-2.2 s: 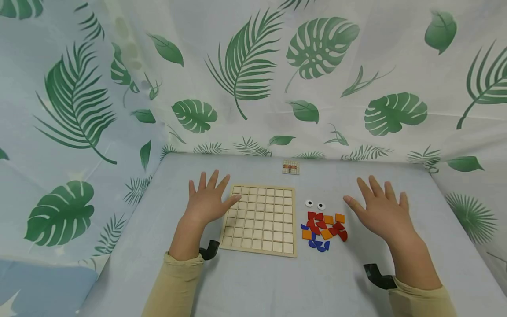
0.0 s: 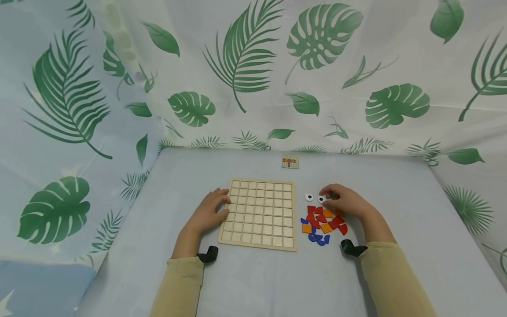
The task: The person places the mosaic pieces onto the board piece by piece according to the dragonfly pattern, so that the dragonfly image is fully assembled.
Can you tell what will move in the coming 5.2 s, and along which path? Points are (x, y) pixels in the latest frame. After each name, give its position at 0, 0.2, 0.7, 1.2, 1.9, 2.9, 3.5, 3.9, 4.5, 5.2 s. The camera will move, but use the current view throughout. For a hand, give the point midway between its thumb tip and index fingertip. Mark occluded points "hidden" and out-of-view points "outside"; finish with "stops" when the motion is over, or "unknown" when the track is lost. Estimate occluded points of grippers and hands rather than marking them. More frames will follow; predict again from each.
white eye tile: (321, 199) (321, 199) (316, 197) (288, 190) (257, 189) (251, 191) stops
right hand: (329, 199) (329, 200) (323, 199) (296, 191) (266, 189) (259, 191) (274, 183) (305, 183) (318, 193) (316, 197)

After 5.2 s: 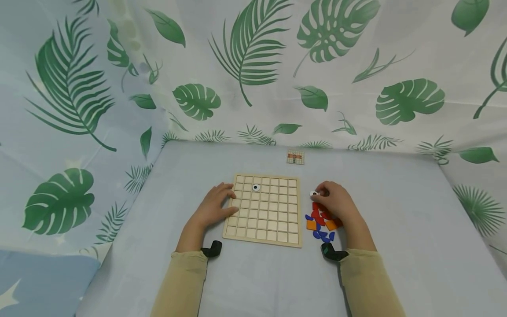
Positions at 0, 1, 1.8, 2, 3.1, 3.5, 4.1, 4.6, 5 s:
white eye tile: (314, 194) (314, 192) (314, 192) (314, 192) (270, 183) (265, 188) stops
right hand: (322, 194) (321, 194) (321, 193) (320, 192) (278, 184) (272, 187) (273, 187) (274, 187) (287, 182)

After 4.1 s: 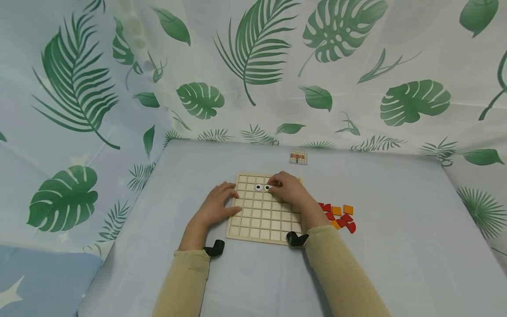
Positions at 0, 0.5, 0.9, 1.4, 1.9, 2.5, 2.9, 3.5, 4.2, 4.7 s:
right hand: (276, 187) (277, 186) (290, 182) (339, 190) (358, 215) (359, 227) stops

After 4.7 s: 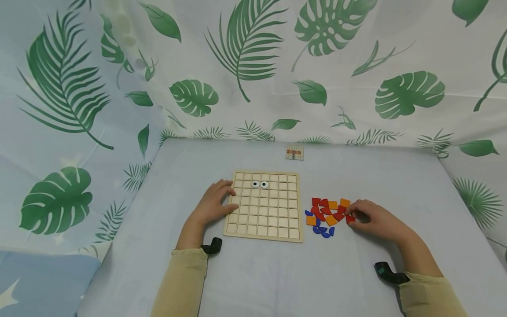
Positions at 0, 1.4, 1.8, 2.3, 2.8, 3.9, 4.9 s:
red quarter-circle tile: (350, 218) (309, 195) (282, 186) (267, 187) (264, 190) stops
right hand: (356, 220) (313, 197) (287, 189) (273, 189) (269, 192) (273, 189) (344, 209)

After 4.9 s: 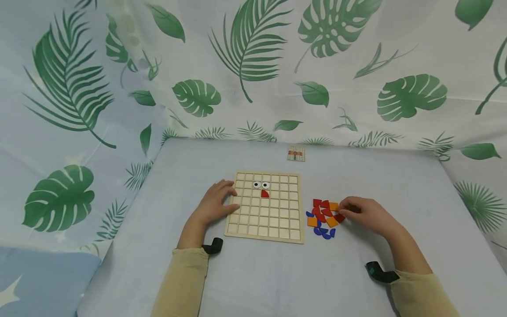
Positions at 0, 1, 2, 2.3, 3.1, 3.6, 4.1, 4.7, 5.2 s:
red quarter-circle tile: (339, 217) (338, 214) (338, 216) (339, 214) (308, 201) (280, 193) (262, 192) (257, 192) (256, 193)
right hand: (345, 211) (348, 214) (348, 216) (348, 214) (316, 202) (288, 194) (270, 193) (264, 192) (264, 192)

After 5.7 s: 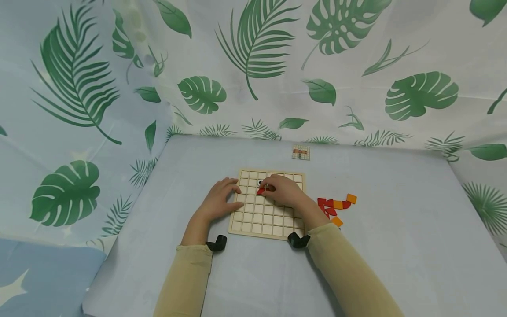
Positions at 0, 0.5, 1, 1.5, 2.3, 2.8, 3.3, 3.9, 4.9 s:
red quarter-circle tile: (346, 204) (346, 204) (346, 204) (346, 204) (348, 208) (349, 208) (350, 208) (349, 207) (309, 201)
right hand: (268, 191) (275, 187) (308, 191) (350, 201) (354, 208) (355, 209) (354, 209) (353, 209) (314, 203)

